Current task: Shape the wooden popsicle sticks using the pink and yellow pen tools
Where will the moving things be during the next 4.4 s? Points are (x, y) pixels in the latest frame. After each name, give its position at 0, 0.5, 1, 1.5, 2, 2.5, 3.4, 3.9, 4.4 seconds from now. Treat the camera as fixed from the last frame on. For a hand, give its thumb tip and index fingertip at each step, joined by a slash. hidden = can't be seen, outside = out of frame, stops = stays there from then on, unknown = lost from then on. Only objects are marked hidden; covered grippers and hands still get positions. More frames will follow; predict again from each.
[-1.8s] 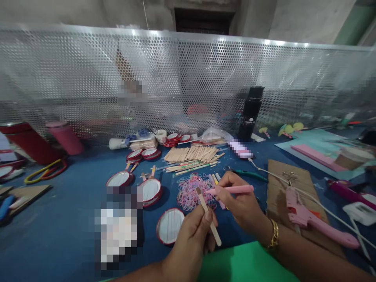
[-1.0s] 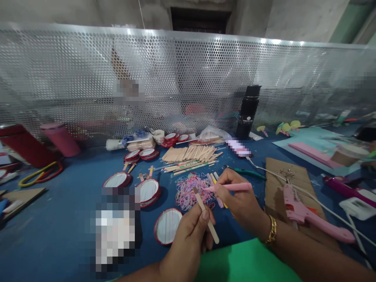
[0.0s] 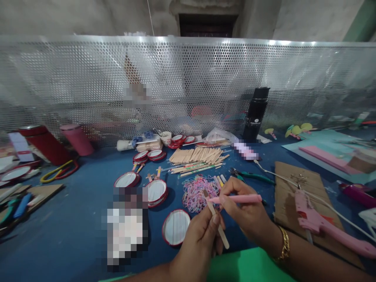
right hand: (221, 195)/(225, 205) (222, 196)/(225, 206) (222, 194)/(226, 203) (223, 192)/(227, 201) (222, 195)/(217, 197) (225, 190)/(229, 201) stops

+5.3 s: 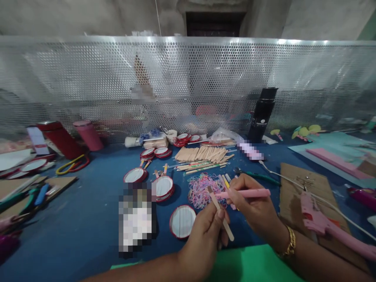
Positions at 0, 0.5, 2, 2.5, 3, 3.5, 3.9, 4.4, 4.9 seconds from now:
pink pen: (243, 193) (240, 194) (236, 191) (242, 186) (238, 186) (237, 186) (238, 185) (239, 186) (236, 192)
right hand: (228, 189)/(233, 200) (227, 190)/(231, 200) (227, 188)/(231, 195) (229, 184)/(234, 190) (227, 185)/(232, 189) (227, 184)/(233, 189) (228, 183)/(234, 187) (229, 185)/(234, 189) (226, 190)/(231, 192)

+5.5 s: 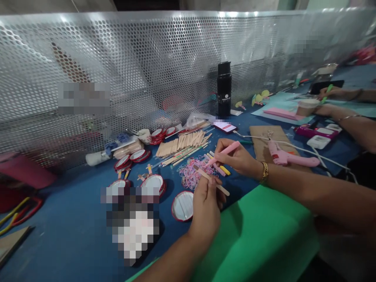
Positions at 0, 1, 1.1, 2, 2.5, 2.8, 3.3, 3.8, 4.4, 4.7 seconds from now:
right hand: (213, 156)/(220, 159) (212, 162)/(218, 164) (212, 160)/(218, 162) (213, 160)/(218, 162) (213, 159)/(216, 160) (215, 161)/(213, 158) (215, 158)/(219, 163) (217, 153)/(216, 156) (213, 161)/(219, 166) (211, 162)/(216, 166)

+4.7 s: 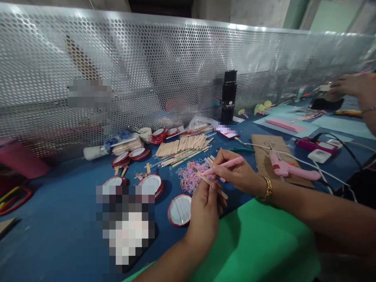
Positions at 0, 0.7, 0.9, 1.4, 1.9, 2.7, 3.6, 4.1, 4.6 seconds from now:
wooden popsicle stick: (210, 184) (211, 186) (212, 185) (213, 185) (213, 186) (215, 193) (209, 193) stops
pink pen: (223, 167) (225, 167) (225, 166) (228, 165) (230, 165) (231, 164) (224, 173) stops
left hand: (218, 177)/(222, 189) (217, 179)/(222, 191) (217, 180)/(223, 192) (218, 181)/(224, 191) (217, 180)/(225, 192) (219, 189)/(225, 202) (214, 188)/(221, 201) stops
right hand: (213, 167)/(217, 171) (214, 169)/(216, 172) (214, 167)/(217, 171) (220, 165)/(220, 168) (221, 162)/(223, 169) (223, 165)/(220, 164) (215, 174)/(218, 177) stops

